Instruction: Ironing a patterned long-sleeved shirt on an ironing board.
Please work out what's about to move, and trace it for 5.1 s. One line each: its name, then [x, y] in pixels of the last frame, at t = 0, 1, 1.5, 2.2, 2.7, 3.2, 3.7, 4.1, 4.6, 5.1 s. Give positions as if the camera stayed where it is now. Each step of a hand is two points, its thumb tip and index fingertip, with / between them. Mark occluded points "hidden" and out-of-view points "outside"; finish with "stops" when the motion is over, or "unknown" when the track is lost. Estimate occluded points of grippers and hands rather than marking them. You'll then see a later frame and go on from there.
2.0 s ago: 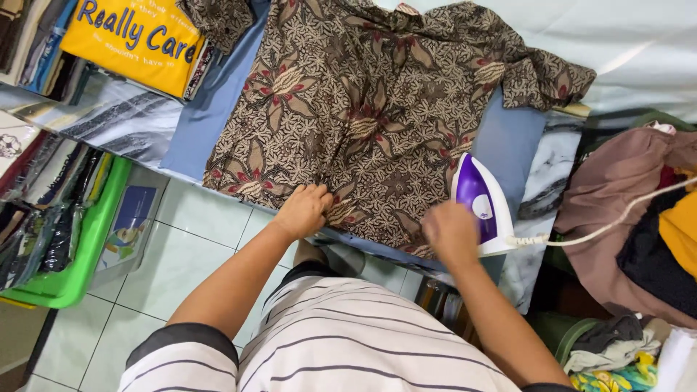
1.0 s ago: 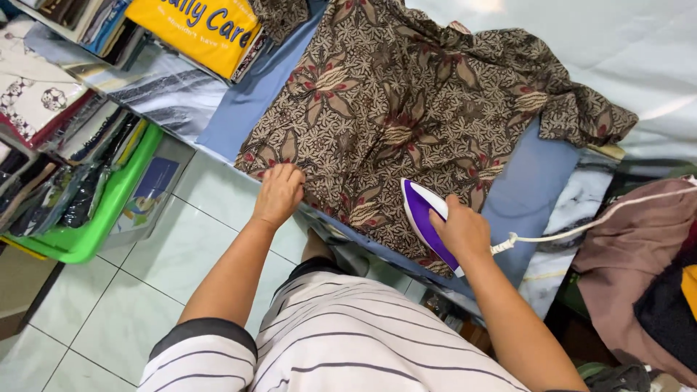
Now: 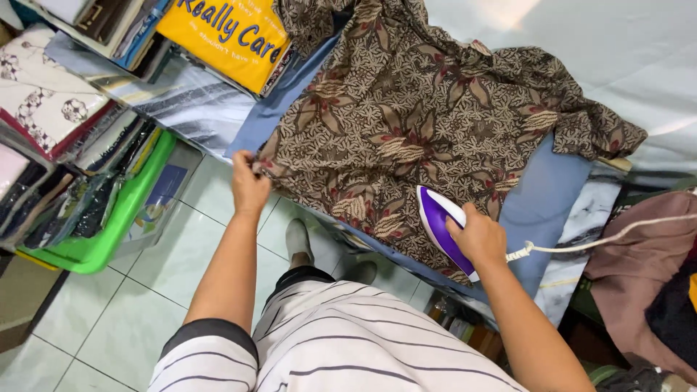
purple and white iron: [446, 230] [467, 254] [376, 200] [441, 237] [447, 239] stops
brown batik patterned shirt: [403, 139] [400, 139] [409, 128] [400, 140] [397, 140] [394, 134] [397, 136] [388, 138] [396, 128] [395, 126]
left hand: [254, 168]/[245, 157] [362, 207]/[357, 193] [350, 200]/[343, 199] [317, 72]/[305, 59] [327, 45]/[318, 38] [357, 9]/[343, 1] outside [419, 49]/[409, 32] [429, 59]/[425, 55] [427, 57]/[423, 53]
right hand: [448, 220]/[464, 218] [471, 243]/[486, 239] [378, 200]/[390, 189] [447, 222]/[464, 226] [458, 207]/[470, 223] [546, 125]/[539, 142] [548, 112]/[546, 114] [535, 115]/[546, 121] [517, 127]/[522, 131] [521, 134]/[514, 148]

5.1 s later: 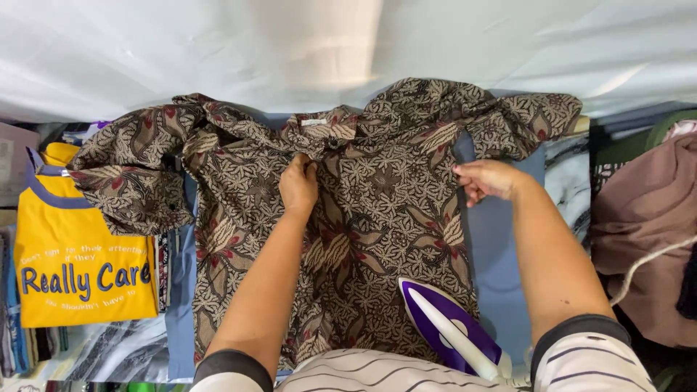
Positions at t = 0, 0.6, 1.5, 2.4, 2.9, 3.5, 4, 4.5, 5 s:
purple and white iron: [449, 329] [449, 329] [449, 329] [465, 305] [461, 208] [426, 251] [355, 215] [467, 287] [358, 269]
brown batik patterned shirt: [332, 237] [332, 238] [340, 239] [339, 224] [349, 239] stops
left hand: [313, 164]/[308, 161] [311, 166]/[302, 167] [362, 203]/[370, 197] [449, 171]/[477, 163] [417, 177]/[431, 161] [302, 219]/[279, 188] [327, 353]/[322, 316] [354, 363]/[364, 345] [350, 355]/[354, 348]
right hand: [454, 169]/[458, 179] [453, 134]/[458, 136] [464, 258]/[476, 256] [457, 315]/[480, 314] [464, 191]/[487, 194] [422, 238]/[443, 232] [342, 207]/[361, 194] [461, 274]/[484, 267] [345, 261]/[363, 249]

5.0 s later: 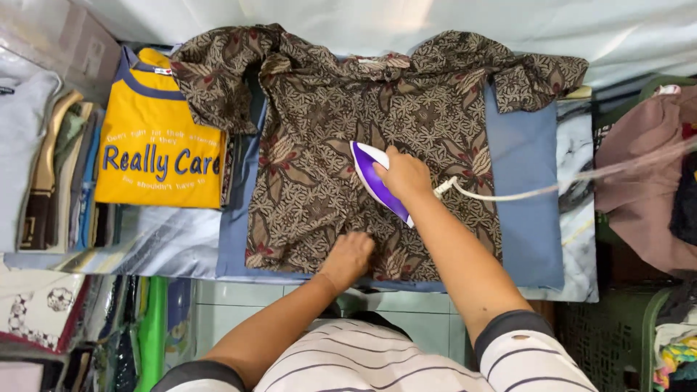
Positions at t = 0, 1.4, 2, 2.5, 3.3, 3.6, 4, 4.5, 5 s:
purple and white iron: [381, 183] [481, 195] [472, 247] [416, 155] [405, 210] [391, 139] [396, 201] [431, 165] [431, 179]
left hand: [367, 259]/[371, 253] [389, 239]/[398, 202] [381, 219]/[394, 180] [377, 212]/[387, 178] [369, 197]/[366, 185] [367, 198]/[364, 185] [365, 190]/[366, 181] [374, 194]/[378, 165] [372, 194]/[377, 165]
right hand: [375, 165]/[391, 159] [484, 176]/[502, 176] [473, 234]/[491, 238] [409, 145]/[425, 140] [403, 208]/[422, 206] [386, 126]/[405, 127] [393, 193]/[412, 179] [432, 146]/[449, 150] [427, 170]/[444, 156]

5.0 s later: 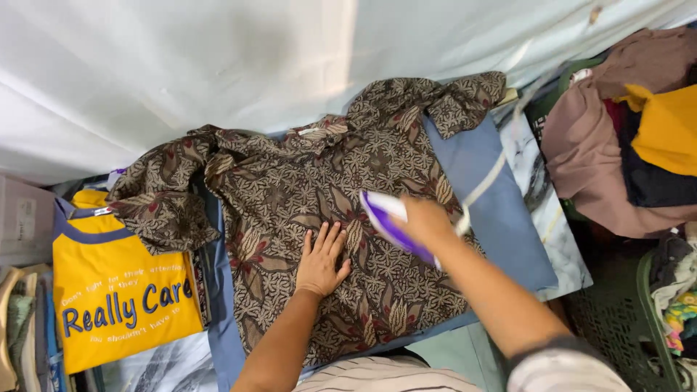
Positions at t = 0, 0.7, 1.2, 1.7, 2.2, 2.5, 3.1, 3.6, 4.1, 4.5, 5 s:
purple and white iron: [397, 226] [429, 162] [459, 249] [423, 238] [405, 173] [375, 258] [368, 235] [354, 222] [373, 281] [359, 223] [378, 281]
left hand: [348, 260]/[342, 230] [348, 261]/[342, 231] [344, 260]/[344, 230] [345, 260]/[344, 229] [346, 261]/[339, 234] [345, 262]/[334, 236] [335, 263]/[332, 245] [336, 274]/[333, 245] stops
right hand: [390, 220]/[400, 200] [425, 144]/[441, 141] [455, 247]/[466, 234] [420, 231]/[438, 226] [398, 154]/[414, 150] [369, 245]/[385, 237] [359, 222]/[370, 216] [347, 204]/[362, 201] [366, 269]/[381, 261] [352, 206]/[368, 203] [372, 272]/[386, 261]

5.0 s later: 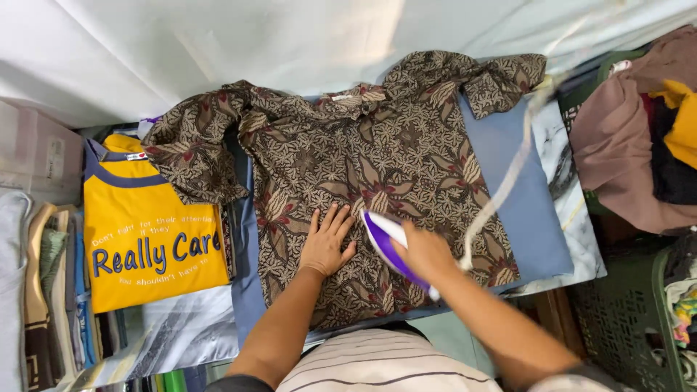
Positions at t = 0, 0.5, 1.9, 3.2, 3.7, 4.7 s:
purple and white iron: [396, 250] [423, 158] [508, 155] [525, 164] [527, 127] [388, 176]
brown batik patterned shirt: [368, 198] [368, 198] [368, 198] [414, 184] [391, 184] [375, 193]
left hand: [355, 242]/[351, 215] [354, 242]/[352, 215] [448, 226]/[455, 218] [512, 250]/[524, 243] [303, 244]/[278, 231] [245, 192]/[243, 197]
right hand: [393, 240]/[407, 232] [421, 140]/[440, 138] [484, 114]/[494, 105] [503, 109]/[526, 81] [528, 124]/[548, 113] [384, 168]/[393, 154]

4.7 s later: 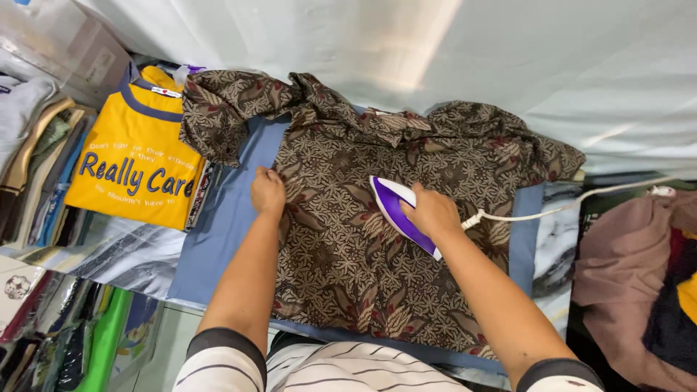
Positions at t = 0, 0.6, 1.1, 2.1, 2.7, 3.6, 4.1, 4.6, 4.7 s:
purple and white iron: [403, 215] [358, 198] [310, 186] [420, 236] [367, 251] [273, 220] [345, 250] [403, 287] [393, 290]
brown batik patterned shirt: [387, 223] [387, 226] [389, 225] [389, 217] [391, 213] [397, 223] [396, 212] stops
left hand: [270, 170]/[267, 173] [287, 166]/[280, 170] [277, 178]/[270, 178] [282, 234]/[269, 235] [264, 239]/[264, 244] [283, 251]/[285, 254] [277, 250]/[280, 251] [274, 286]/[272, 272] [272, 285]/[270, 273]
right hand: [403, 205]/[416, 197] [360, 191]/[374, 180] [313, 183]/[325, 169] [419, 222]/[432, 217] [367, 240]/[382, 230] [272, 211]/[286, 200] [341, 233]/[353, 218] [404, 274]/[416, 262] [394, 280]/[404, 265]

